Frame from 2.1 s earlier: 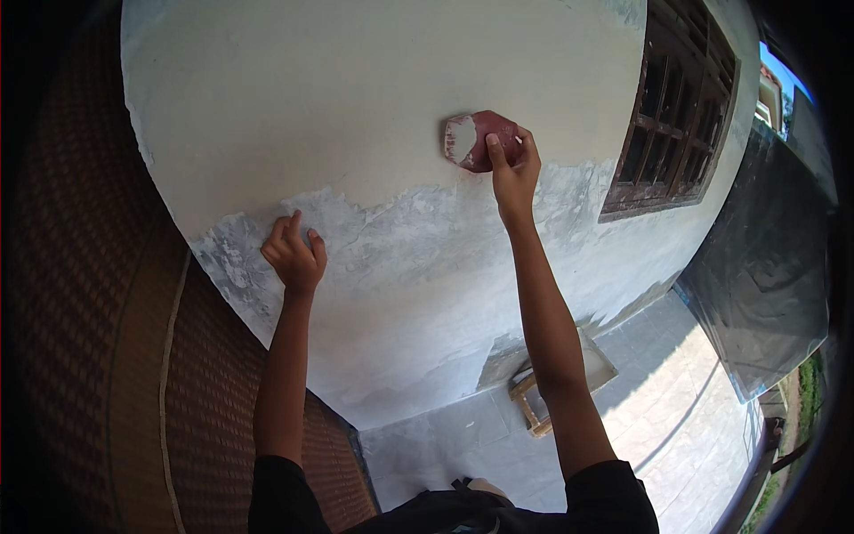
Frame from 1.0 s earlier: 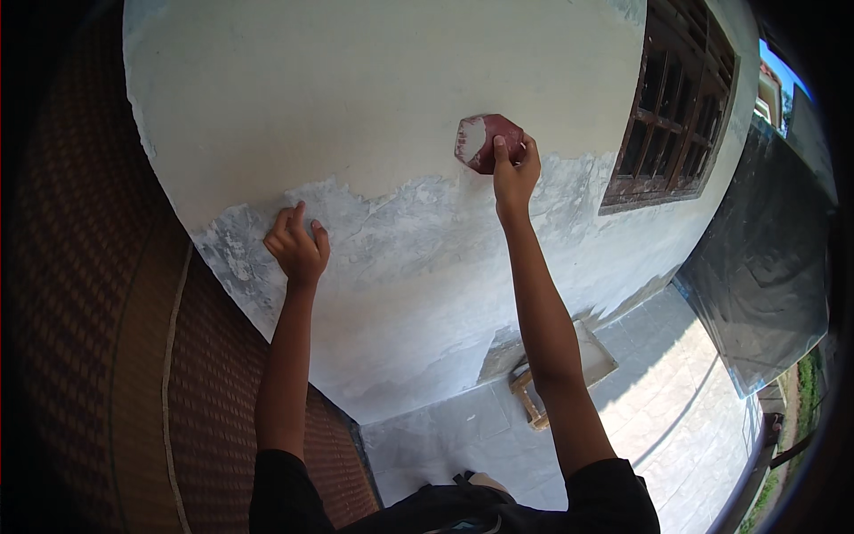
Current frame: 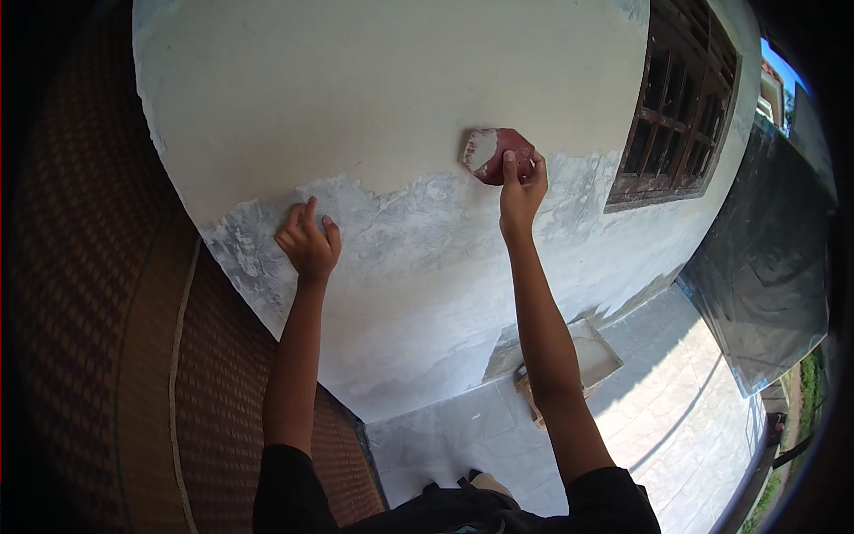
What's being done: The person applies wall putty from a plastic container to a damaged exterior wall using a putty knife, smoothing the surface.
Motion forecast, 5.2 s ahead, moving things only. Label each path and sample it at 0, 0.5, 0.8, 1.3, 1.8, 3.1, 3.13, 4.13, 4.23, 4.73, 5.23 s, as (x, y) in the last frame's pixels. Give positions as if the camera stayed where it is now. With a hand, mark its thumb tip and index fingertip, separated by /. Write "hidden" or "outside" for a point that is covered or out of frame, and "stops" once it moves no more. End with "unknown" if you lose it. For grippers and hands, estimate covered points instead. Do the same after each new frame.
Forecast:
red plastic putty scraper: (498, 156) (488, 160) (411, 169) (389, 171) (403, 164) (550, 184) (552, 187) (628, 300) (628, 312) (600, 358) (580, 368)
left hand: (322, 217)/(311, 199) (328, 217)/(317, 197) (328, 217)/(318, 199) (330, 217)/(320, 197) (325, 217)/(314, 197) (320, 216)/(310, 198) (320, 216)/(309, 197) (567, 287)/(566, 286) (569, 302)/(567, 301) (555, 347)/(555, 348) (549, 361)/(544, 360)
right hand: (509, 152)/(516, 147) (498, 156)/(504, 153) (418, 163)/(433, 152) (396, 168)/(411, 155) (411, 159)/(424, 147) (560, 179)/(567, 177) (562, 184)/(568, 182) (635, 295)/(636, 294) (635, 308)/(636, 308) (605, 354)/(608, 355) (582, 367)/(586, 363)

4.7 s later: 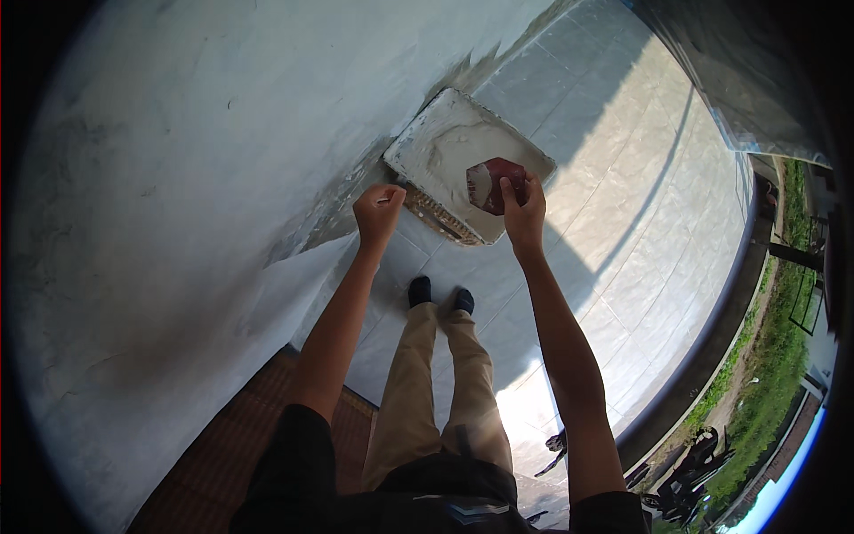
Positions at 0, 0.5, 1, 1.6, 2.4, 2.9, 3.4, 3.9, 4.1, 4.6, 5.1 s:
red plastic putty scraper: (496, 186) (470, 189) (470, 188) (459, 192) (455, 192) (460, 196) (460, 195) (464, 197) (462, 189) (470, 191) (439, 170)
left hand: (397, 192)/(398, 191) (411, 194)/(407, 187) (421, 191)/(400, 177) (422, 191)/(400, 177) (420, 191)/(400, 178) (421, 191)/(401, 177) (421, 191)/(400, 178) (422, 192)/(402, 178) (419, 191)/(399, 178) (407, 165)/(414, 161) (300, 142)/(331, 125)
right hand: (504, 178)/(512, 172) (473, 186)/(478, 176) (471, 187)/(476, 176) (461, 192)/(465, 180) (457, 192)/(457, 180) (463, 196)/(465, 182) (461, 190)/(464, 177) (465, 187)/(467, 180) (464, 181)/(463, 180) (478, 184)/(472, 182) (460, 163)/(438, 140)

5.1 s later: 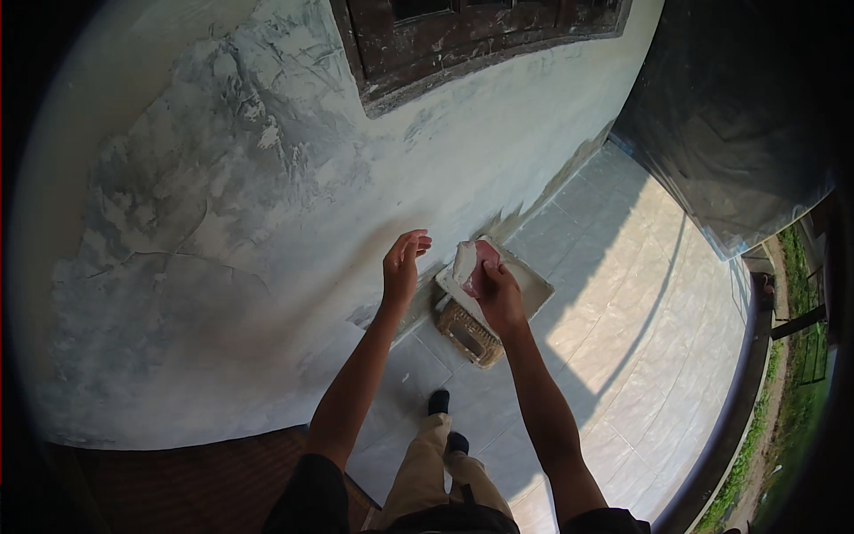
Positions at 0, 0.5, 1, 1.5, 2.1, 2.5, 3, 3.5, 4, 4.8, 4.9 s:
red plastic putty scraper: (476, 267) (278, 275) (100, 376) (70, 394) (61, 415) (60, 400) (63, 386) (66, 383) (70, 382) (80, 379) (81, 378)
left hand: (413, 235)/(426, 233) (147, 306)/(165, 285) (61, 431)/(61, 415) (63, 423)/(58, 414) (75, 402)/(57, 395) unknown
right hand: (487, 263)/(477, 252) (291, 262)/(276, 238) (91, 371)/(89, 344) (64, 392)/(59, 369) (73, 416)/(55, 413) (78, 411)/(60, 413) (82, 400)/(63, 399) (86, 398)/(65, 394) (89, 396)/(68, 393) (96, 392)/(75, 389) (98, 392)/(76, 388)

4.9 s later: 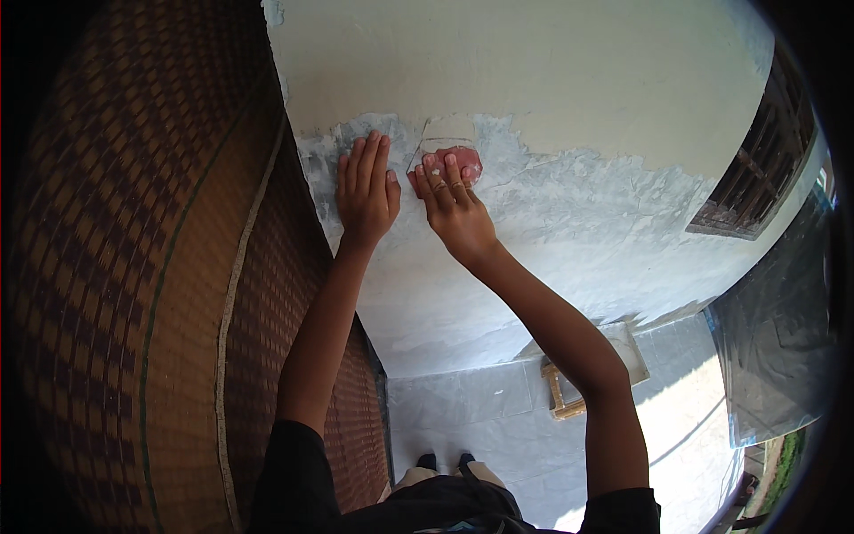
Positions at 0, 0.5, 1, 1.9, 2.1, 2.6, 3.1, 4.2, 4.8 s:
red plastic putty scraper: (444, 170) (445, 177) (451, 218) (464, 139) (489, 136) (468, 138) (523, 136) (544, 141) (563, 147)
right hand: (437, 195)/(421, 166) (434, 203)/(419, 176) (439, 242)/(428, 219) (465, 136)/(479, 132) (492, 133)/(506, 129) (482, 135)/(495, 130) (529, 133)/(537, 132) (545, 136)/(555, 136) (567, 141)/(577, 142)

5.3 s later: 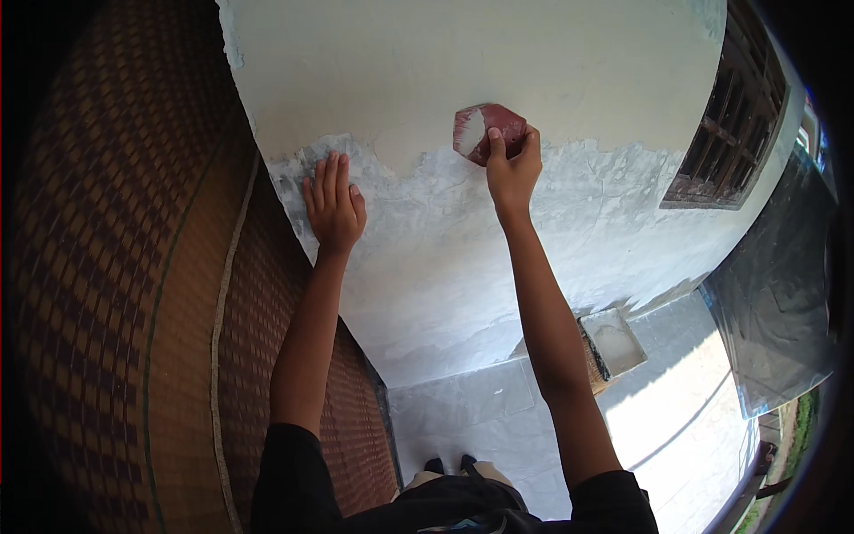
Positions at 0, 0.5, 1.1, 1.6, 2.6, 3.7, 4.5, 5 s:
red plastic putty scraper: (488, 135) (475, 131) (505, 132) (409, 145) (448, 131) (501, 130) (541, 155) (504, 143)
right hand: (493, 129)/(507, 126) (481, 128)/(497, 122) (510, 128)/(525, 125) (417, 142)/(434, 129) (463, 126)/(480, 118) (509, 127)/(524, 122) (543, 151)/(554, 150) (512, 139)/(527, 134)

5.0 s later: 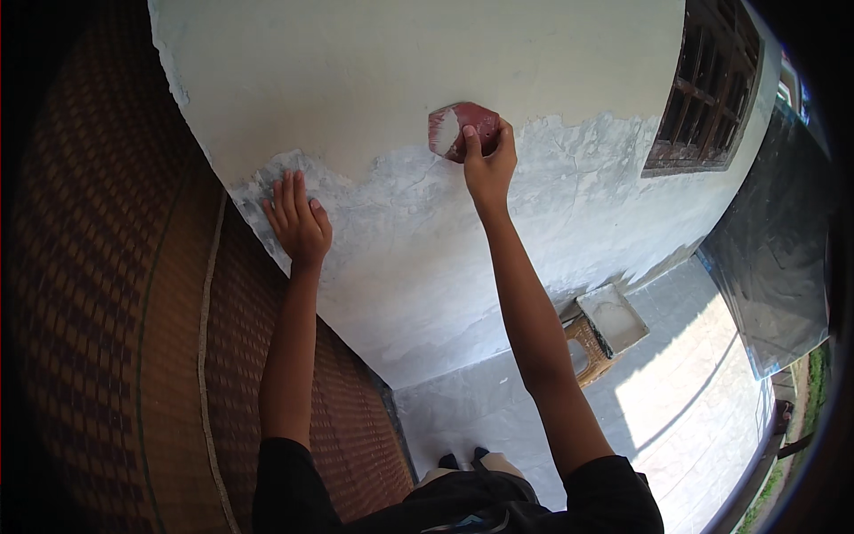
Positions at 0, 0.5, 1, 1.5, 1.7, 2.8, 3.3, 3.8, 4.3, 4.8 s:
red plastic putty scraper: (463, 132) (370, 156) (527, 127) (364, 143) (480, 125) (436, 127) (512, 108) (385, 137) (515, 110) (511, 87)
right hand: (470, 128)/(486, 120) (381, 150)/(394, 136) (530, 121)/(540, 120) (372, 137)/(387, 121) (490, 118)/(505, 114) (452, 120)/(463, 111) (516, 103)/(528, 100) (397, 132)/(411, 117) (522, 107)/(531, 102) (517, 81)/(529, 77)

